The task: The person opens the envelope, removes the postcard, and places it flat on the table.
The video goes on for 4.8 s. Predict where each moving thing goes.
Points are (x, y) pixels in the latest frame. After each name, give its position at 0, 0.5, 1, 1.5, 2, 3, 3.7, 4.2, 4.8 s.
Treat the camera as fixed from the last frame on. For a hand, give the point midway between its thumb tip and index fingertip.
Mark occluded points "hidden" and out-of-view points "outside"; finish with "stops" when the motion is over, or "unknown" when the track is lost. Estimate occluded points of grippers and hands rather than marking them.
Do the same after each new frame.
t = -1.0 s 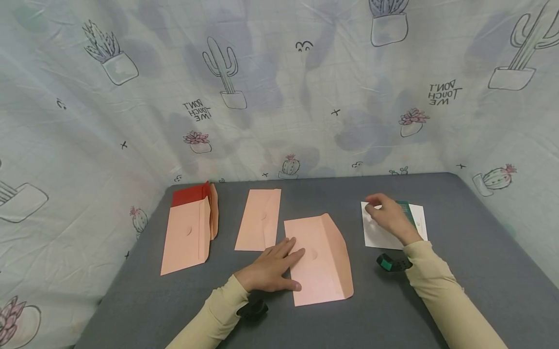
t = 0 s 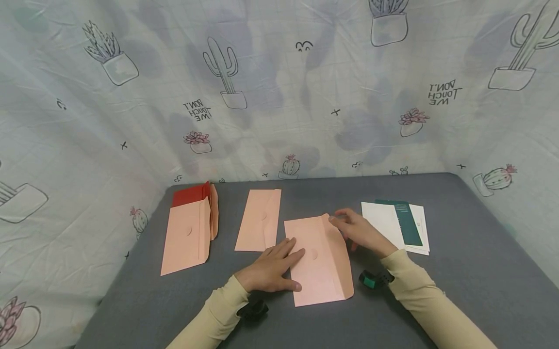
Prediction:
pink envelope: (318, 260) (318, 260) (317, 260) (317, 259) (318, 258) (320, 253) (316, 235) (312, 237) (295, 220)
right hand: (331, 217) (329, 228) (328, 232) (330, 232) (326, 233) (330, 222) (335, 211) (331, 216) (325, 228)

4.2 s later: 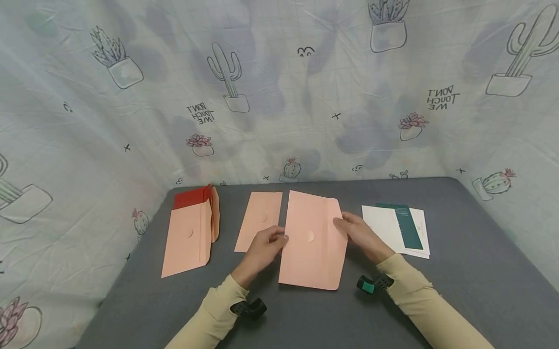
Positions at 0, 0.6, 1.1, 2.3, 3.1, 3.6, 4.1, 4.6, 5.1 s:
pink envelope: (313, 239) (296, 222) (264, 204) (209, 203) (199, 216) (199, 219) (198, 221) stops
left hand: (286, 237) (268, 222) (235, 205) (176, 204) (167, 217) (168, 221) stops
right hand: (331, 219) (326, 231) (323, 234) stops

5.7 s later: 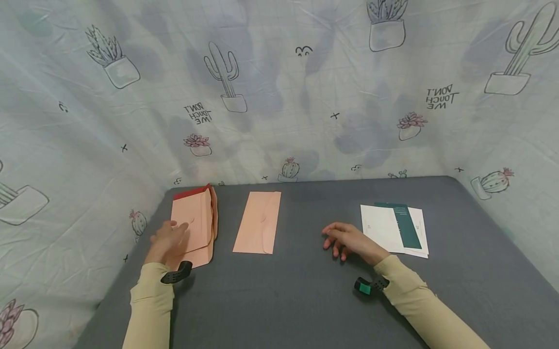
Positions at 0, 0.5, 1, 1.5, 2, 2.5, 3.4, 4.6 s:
pink envelope: (258, 222) (258, 222) (258, 222) (258, 222) (258, 222) (260, 223) (264, 226) (299, 251)
left hand: (174, 226) (173, 225) (183, 205) (224, 205) (252, 226) (259, 235) (265, 242) (307, 277)

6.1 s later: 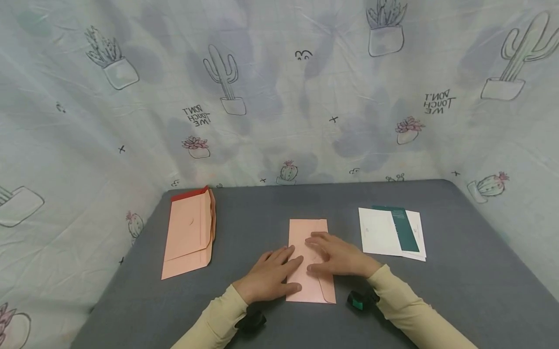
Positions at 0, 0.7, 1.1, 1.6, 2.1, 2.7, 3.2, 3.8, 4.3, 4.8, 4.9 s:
right hand: (305, 255) (308, 255) (310, 253) (311, 251) (313, 248) (317, 246) (326, 240) (325, 249) stops

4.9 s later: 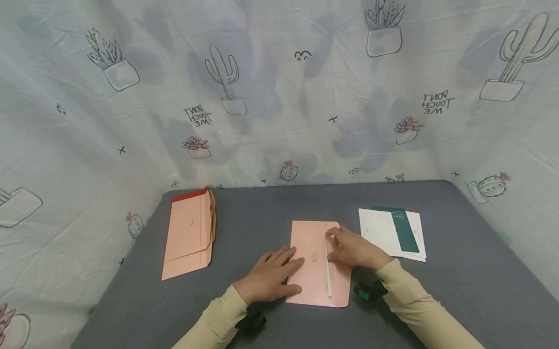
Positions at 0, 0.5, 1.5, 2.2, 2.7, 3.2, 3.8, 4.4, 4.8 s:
right hand: (325, 250) (321, 258) (317, 253) (317, 253) (319, 249) (320, 241) stops

